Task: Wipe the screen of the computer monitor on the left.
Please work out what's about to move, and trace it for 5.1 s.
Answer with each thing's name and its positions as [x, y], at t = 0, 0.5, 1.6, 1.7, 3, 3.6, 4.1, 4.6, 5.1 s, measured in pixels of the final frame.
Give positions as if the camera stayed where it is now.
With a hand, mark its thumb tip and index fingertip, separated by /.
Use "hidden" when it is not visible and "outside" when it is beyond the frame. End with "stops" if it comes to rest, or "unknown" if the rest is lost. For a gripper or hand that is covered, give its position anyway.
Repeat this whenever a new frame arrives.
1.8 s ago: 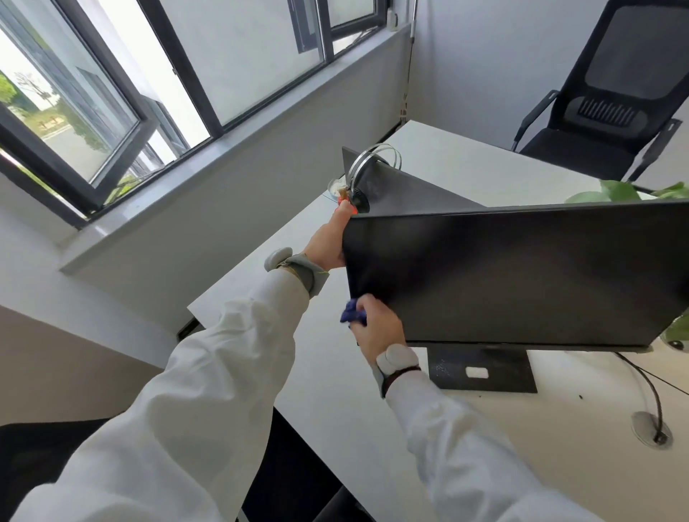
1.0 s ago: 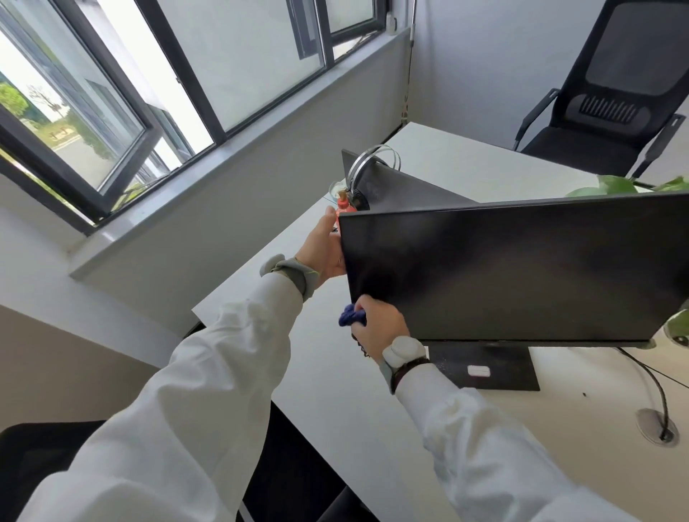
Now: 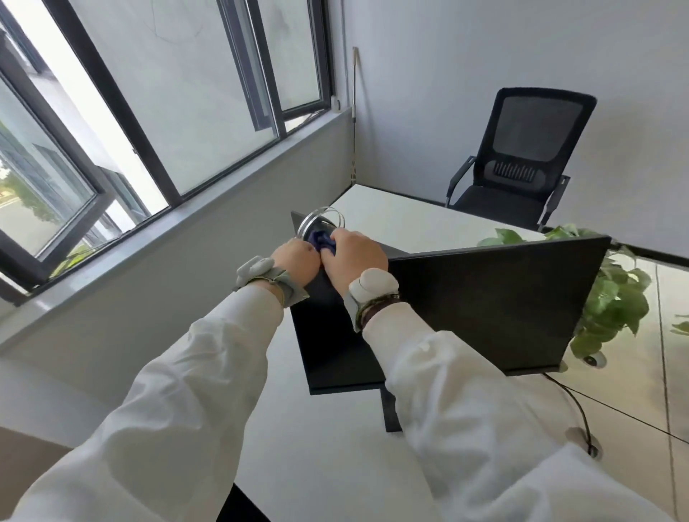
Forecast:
blue cleaning cloth: [322, 240] [416, 248] [551, 257] [495, 269] [491, 365] [473, 395] [391, 401] [452, 396] [422, 402]
left hand: [309, 250]/[309, 260] [364, 246]/[358, 251] [469, 243]/[463, 244] [477, 250]/[465, 248] [477, 240]/[464, 261] [428, 381]/[436, 392] [397, 412]/[405, 423] [370, 427]/[381, 435] [346, 425]/[354, 434]
right hand: [324, 243]/[333, 241] [418, 239]/[427, 238] [557, 257]/[561, 254] [497, 271]/[502, 260] [494, 367]/[502, 366] [461, 403]/[476, 396] [394, 416]/[398, 409] [439, 401]/[456, 396] [417, 410]/[423, 406]

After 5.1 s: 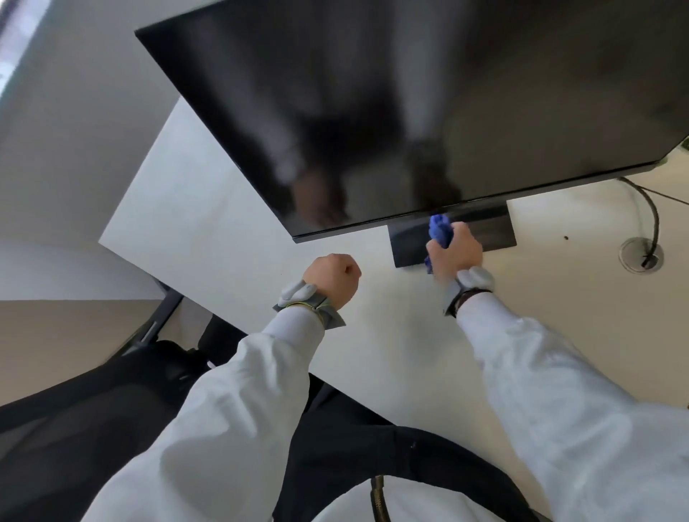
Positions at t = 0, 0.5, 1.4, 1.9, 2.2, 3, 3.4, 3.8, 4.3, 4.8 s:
blue cleaning cloth: [439, 232] [373, 251] [408, 241] [427, 234] [359, 296] [549, 258] [580, 389] outside outside outside
left hand: [343, 272]/[355, 279] [343, 268]/[348, 277] [352, 269]/[358, 279] [372, 265]/[371, 275] [351, 276]/[342, 280] [474, 222]/[486, 238] [515, 256]/[521, 309] outside outside outside
right hand: [433, 243]/[440, 237] [370, 259]/[373, 254] [406, 247]/[410, 244] [422, 246]/[429, 245] [353, 288]/[354, 293] [660, 250]/[622, 262] outside outside outside outside

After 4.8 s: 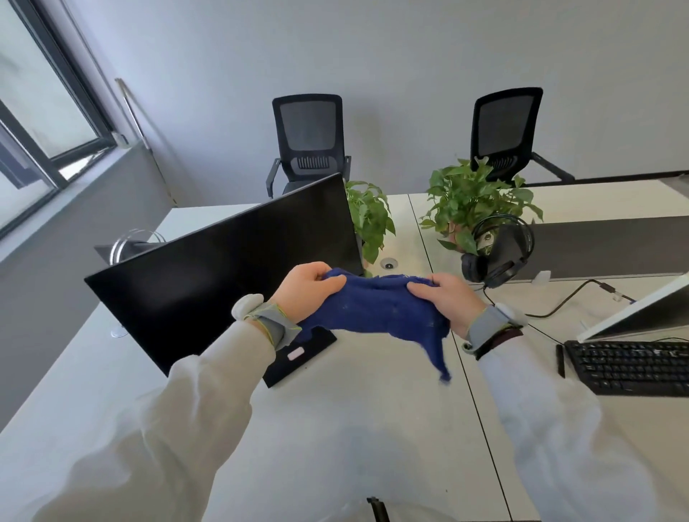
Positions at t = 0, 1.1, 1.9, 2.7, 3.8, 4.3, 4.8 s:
blue cleaning cloth: [379, 308] [370, 280] [403, 276] [402, 322] [430, 347] [428, 343] [422, 344]
left hand: [342, 277]/[335, 289] [351, 307]/[362, 282] [391, 280]/[390, 269] [398, 315]/[381, 318] [421, 343]/[420, 344] [408, 339]/[411, 332] [404, 338]/[408, 344]
right hand: [404, 284]/[412, 293] [392, 268]/[390, 275] [412, 258]/[418, 254] [419, 306]/[424, 309] [442, 348]/[432, 345] [440, 346]/[446, 346] [431, 340]/[431, 338]

